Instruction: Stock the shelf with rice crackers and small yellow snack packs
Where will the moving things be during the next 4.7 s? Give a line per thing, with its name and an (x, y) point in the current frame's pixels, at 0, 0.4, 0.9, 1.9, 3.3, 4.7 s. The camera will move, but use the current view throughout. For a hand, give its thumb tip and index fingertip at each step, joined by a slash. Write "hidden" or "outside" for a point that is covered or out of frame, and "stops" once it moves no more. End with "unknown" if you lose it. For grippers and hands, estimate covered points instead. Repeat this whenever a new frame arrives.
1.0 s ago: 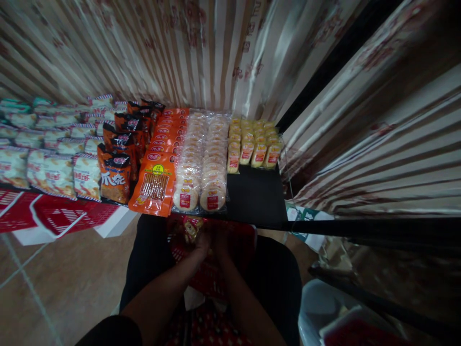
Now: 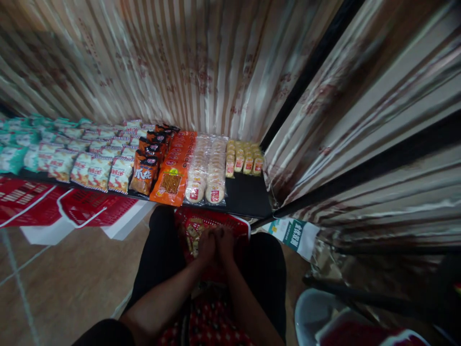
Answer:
small yellow snack pack: hidden (218, 235) (226, 232) (233, 233) (245, 208) (251, 188)
left hand: (211, 234)/(216, 231) (210, 240)/(216, 233) (220, 238)/(223, 233) (233, 243)/(231, 230) (238, 214)/(238, 207) (246, 194)/(245, 189)
right hand: (218, 230)/(216, 229) (229, 231)/(225, 225) (236, 224)/(232, 219) (241, 220)/(236, 222) (247, 214)/(247, 208) (250, 195)/(253, 189)

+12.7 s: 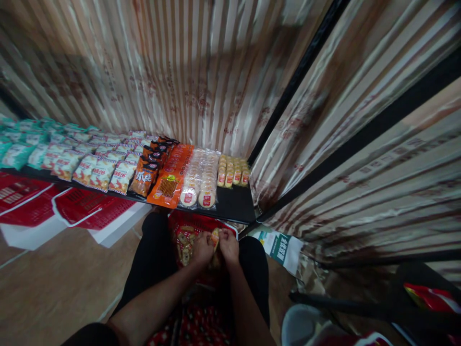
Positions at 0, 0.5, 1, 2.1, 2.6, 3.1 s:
small yellow snack pack: (215, 238) (224, 230) (231, 210) (241, 190) (242, 184) (240, 183)
left hand: (209, 239)/(212, 238) (222, 231)/(221, 231) (229, 212)/(227, 212) (237, 193)/(239, 189) (240, 188)/(241, 185) (238, 188)/(240, 185)
right hand: (222, 230)/(220, 232) (231, 221)/(227, 224) (237, 214)/(234, 211) (241, 197)/(242, 193) unknown

